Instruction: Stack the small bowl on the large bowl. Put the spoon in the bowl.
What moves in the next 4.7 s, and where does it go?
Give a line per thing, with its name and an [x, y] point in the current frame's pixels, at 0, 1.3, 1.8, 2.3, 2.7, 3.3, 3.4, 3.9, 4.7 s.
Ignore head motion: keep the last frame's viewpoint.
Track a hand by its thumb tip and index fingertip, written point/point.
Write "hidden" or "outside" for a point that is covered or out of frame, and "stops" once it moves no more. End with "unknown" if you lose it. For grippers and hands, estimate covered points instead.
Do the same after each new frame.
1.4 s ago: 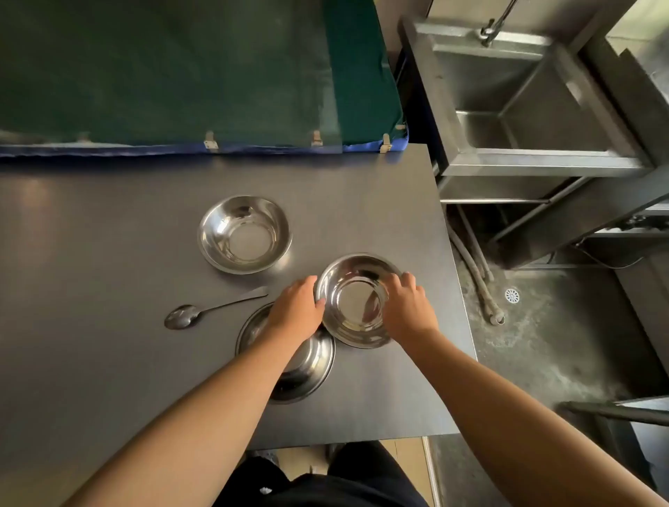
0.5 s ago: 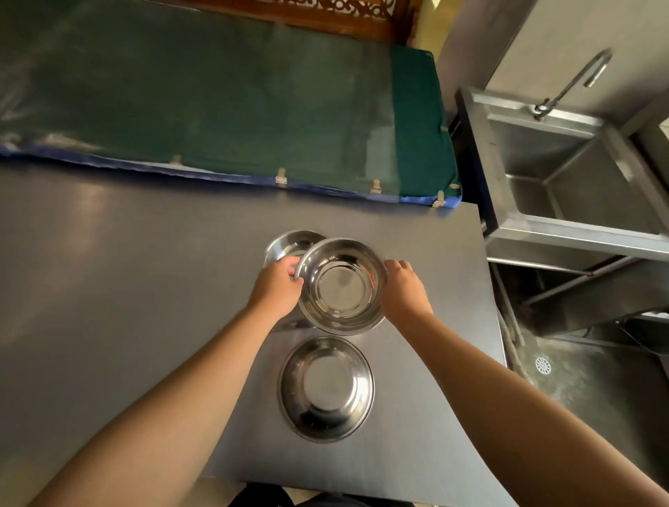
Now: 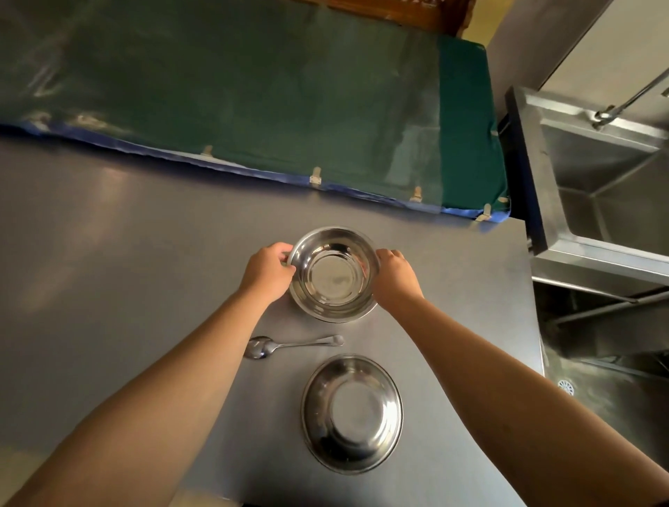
small steel bowl: [334, 273] [410, 330] [417, 342] stops
steel bowl: [334, 281] [401, 332] hidden hidden hidden hidden hidden hidden hidden
shiny steel bowl: [351, 413] [351, 413] [351, 413] [340, 410] [329, 413] [309, 396] [308, 381] [361, 324] [404, 321]
left hand: [288, 269]/[295, 253] [362, 319]/[362, 305] [342, 378]/[324, 358] [341, 403]/[311, 376] [319, 406]/[301, 391] [278, 372]/[279, 383] [268, 356]/[278, 364] [314, 318]/[322, 305] [373, 315]/[374, 298]
right hand: [383, 277]/[376, 264] [453, 331]/[443, 318] [420, 387]/[432, 376] [368, 413]/[395, 407] [341, 414]/[374, 413] [316, 409]/[327, 401] [307, 420]/[328, 407] [363, 402]/[378, 370] [458, 340]/[454, 327]

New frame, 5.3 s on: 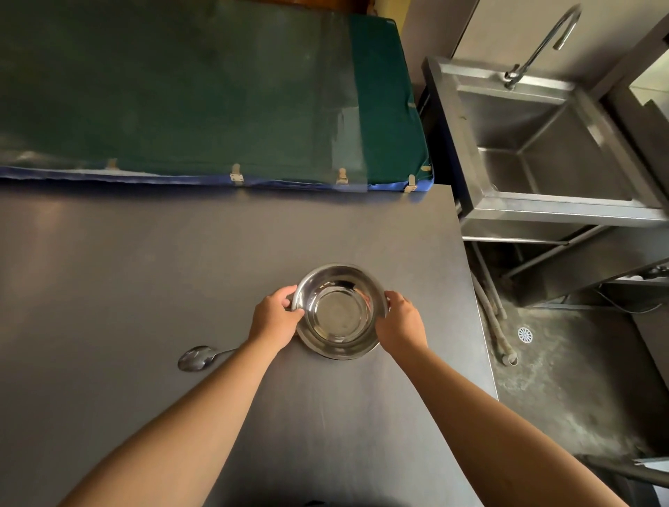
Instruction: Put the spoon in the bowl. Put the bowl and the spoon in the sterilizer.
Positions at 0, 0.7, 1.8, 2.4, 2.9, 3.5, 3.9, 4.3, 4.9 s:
shiny steel bowl: [340, 308] [271, 394] [212, 396] [229, 369] [233, 362] [278, 359] [453, 428] outside outside
metal spoon: [214, 355] [214, 355] [230, 334] [238, 379] [254, 383] [301, 390] [480, 477] outside hidden
left hand: [302, 312]/[299, 290] [215, 402]/[218, 379] [155, 418]/[161, 399] [185, 388]/[184, 375] [186, 371]/[189, 354] [232, 359]/[231, 337] [405, 413]/[411, 393] outside outside
right hand: [383, 312]/[382, 298] [269, 316]/[266, 307] [251, 342]/[252, 340] [256, 383]/[253, 376] [267, 360]/[271, 340] [331, 391]/[331, 373] [512, 483]/[509, 461] outside unknown

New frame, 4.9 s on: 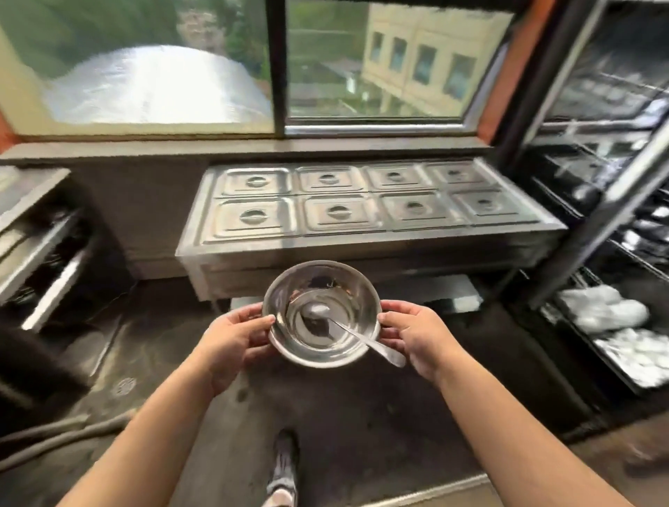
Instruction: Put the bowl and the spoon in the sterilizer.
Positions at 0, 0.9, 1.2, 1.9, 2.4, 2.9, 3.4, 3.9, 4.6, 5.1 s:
shiny steel bowl: [322, 314] [531, 209] [606, 215] outside outside outside outside outside stops
metal spoon: [353, 332] [544, 221] [621, 228] outside outside outside outside outside outside outside
left hand: [273, 324]/[281, 313] [500, 185]/[509, 183] [575, 190]/[584, 191] outside outside outside outside outside outside outside
right hand: [377, 321]/[370, 313] [574, 224]/[581, 217] [649, 232]/[657, 235] outside outside outside outside outside outside outside

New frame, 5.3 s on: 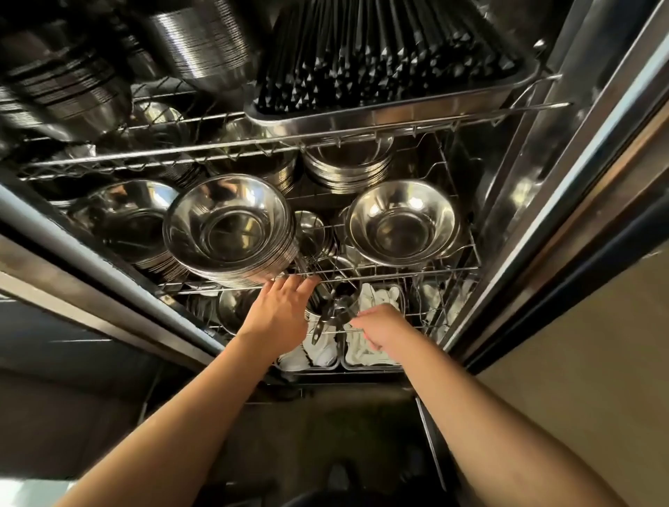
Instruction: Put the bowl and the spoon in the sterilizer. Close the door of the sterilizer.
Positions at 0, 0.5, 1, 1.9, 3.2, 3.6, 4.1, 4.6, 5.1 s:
shiny steel bowl: [402, 223] [402, 223] [402, 223] [398, 221] [354, 235] [351, 234] [353, 233] [347, 234] [347, 234]
metal spoon: [345, 314] [346, 288] hidden hidden hidden hidden hidden hidden hidden
left hand: [299, 309]/[314, 269] [294, 311]/[314, 268] [316, 314]/[315, 269] [392, 266]/[374, 212] [334, 277]/[335, 240] [350, 274]/[323, 236] [343, 272]/[324, 235] [333, 266]/[319, 236] [469, 255]/[460, 207]
right hand: [358, 327]/[357, 324] [346, 314]/[348, 307] [346, 310]/[352, 306] [391, 269]/[442, 205] [362, 279]/[398, 226] [354, 275]/[386, 214] [346, 276]/[388, 220] [374, 268]/[394, 231] [614, 284]/[631, 227]

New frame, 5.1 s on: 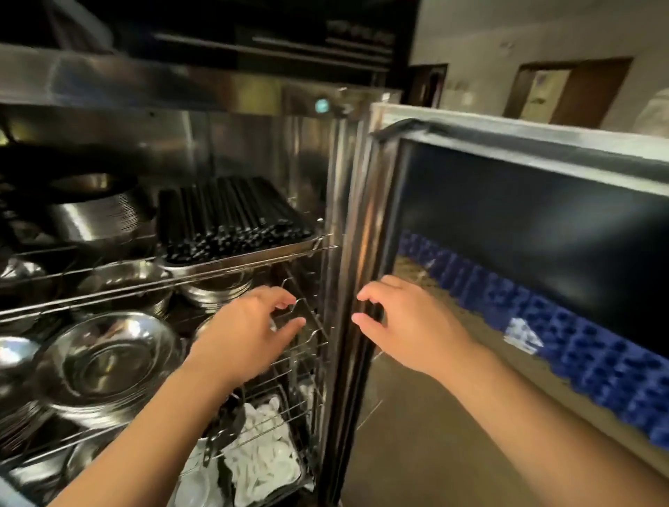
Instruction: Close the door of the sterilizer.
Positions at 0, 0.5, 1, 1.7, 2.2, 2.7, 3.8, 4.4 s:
glass sterilizer door with steel frame: [512, 329] [512, 329] outside outside outside [196, 380] [180, 321] [194, 319]
left hand: [306, 318]/[298, 298] outside unknown

